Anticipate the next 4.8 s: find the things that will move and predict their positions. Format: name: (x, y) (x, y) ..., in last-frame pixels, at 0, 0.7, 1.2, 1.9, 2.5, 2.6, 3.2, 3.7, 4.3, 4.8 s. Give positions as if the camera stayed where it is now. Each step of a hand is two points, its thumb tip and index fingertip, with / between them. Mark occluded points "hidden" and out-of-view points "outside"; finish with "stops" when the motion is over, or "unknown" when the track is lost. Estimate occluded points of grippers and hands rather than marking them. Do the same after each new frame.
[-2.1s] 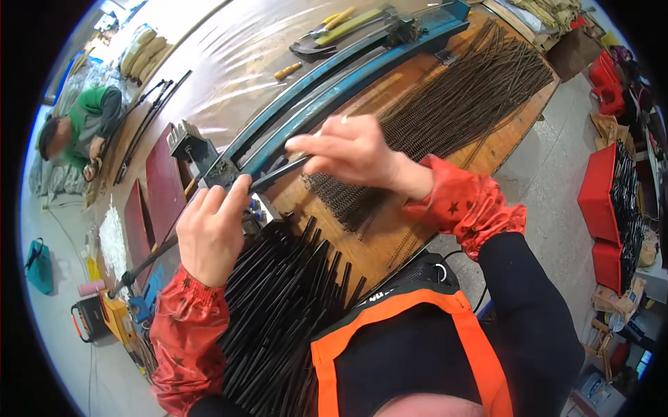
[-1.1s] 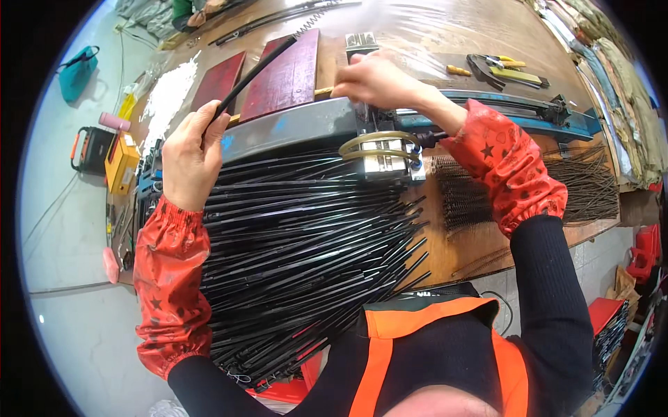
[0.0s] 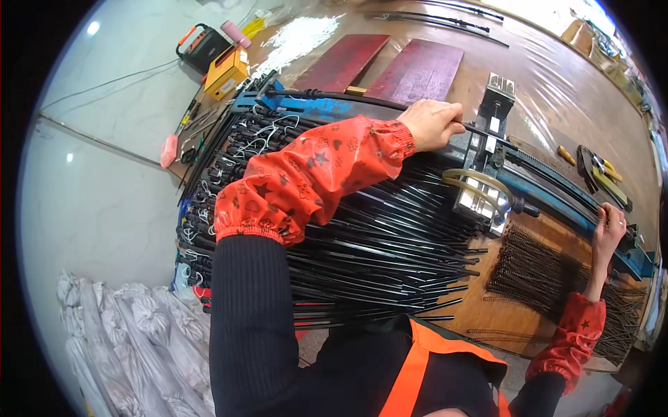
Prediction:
black umbrella shaft: (384, 103) (386, 105) (397, 104) (374, 77) hidden hidden hidden hidden hidden hidden
black umbrella shaft: hidden hidden hidden hidden (376, 241) (356, 249) (420, 236) (511, 166) (493, 159) (473, 155)
long coil spring: hidden hidden hidden (520, 331) (522, 301) (537, 289) (532, 293) (593, 269) (571, 255) (567, 235)
left hand: (464, 128)/(455, 122) (460, 129)/(458, 119) (456, 125)/(454, 119) (412, 95)/(427, 86) (428, 262)/(424, 255) (428, 265)/(426, 258) (452, 252)/(472, 246) (527, 191)/(550, 187) (510, 188)/(538, 192) (497, 173)/(533, 174)
right hand: (604, 208)/(606, 206) (583, 213)/(587, 195) (525, 214)/(527, 203) (486, 322)/(487, 312) (478, 273)/(482, 264) (493, 269)/(495, 265) (484, 275)/(493, 244) (587, 243)/(606, 232) (554, 242)/(564, 228) (548, 219)/(569, 199)

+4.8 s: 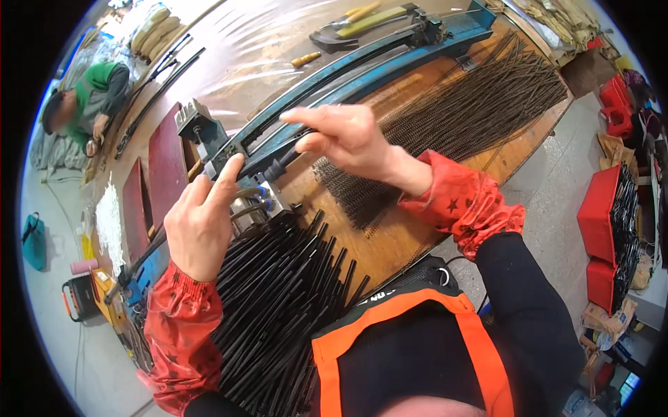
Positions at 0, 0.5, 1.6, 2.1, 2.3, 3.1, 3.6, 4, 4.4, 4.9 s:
black umbrella shaft: (188, 221) (102, 246) (128, 276) (164, 219) (162, 231) (164, 224) (162, 213) (144, 247) hidden hidden
black umbrella shaft: hidden hidden hidden hidden hidden hidden hidden hidden (286, 361) (273, 365)
long coil spring: (329, 130) (216, 69) hidden (299, 92) (287, 101) hidden hidden hidden hidden hidden
long coil spring: hidden hidden hidden hidden hidden hidden hidden (461, 217) (417, 211) (398, 199)
left hand: (225, 190)/(237, 154) (115, 211)/(104, 185) (138, 258)/(128, 240) (200, 177)/(194, 168) (200, 181)/(198, 181) (199, 180)/(196, 177) (189, 171)/(186, 170) (177, 221)/(174, 204) (310, 340)/(297, 339) (296, 327)/(290, 320)
right hand: (296, 151)/(286, 114) (233, 116)/(232, 120) (264, 94)/(263, 96) (377, 42)/(381, 41) (370, 44)/(373, 41) (311, 155)/(291, 139) (346, 193)/(346, 175) (405, 262)/(408, 254) (359, 236)/(364, 229) (352, 224)/(354, 216)

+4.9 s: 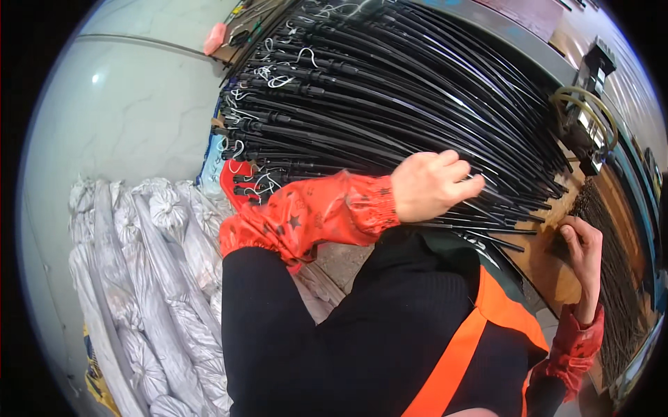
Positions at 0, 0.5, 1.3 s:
black umbrella shaft: (388, 169) (448, 156) (623, 106)
long coil spring: (590, 266) (604, 274) (636, 255)
left hand: (461, 191)/(474, 183) (525, 195)/(533, 188) (621, 133)/(642, 155)
right hand: (563, 227)/(564, 226) (568, 221)/(565, 217) (641, 230)/(656, 229)

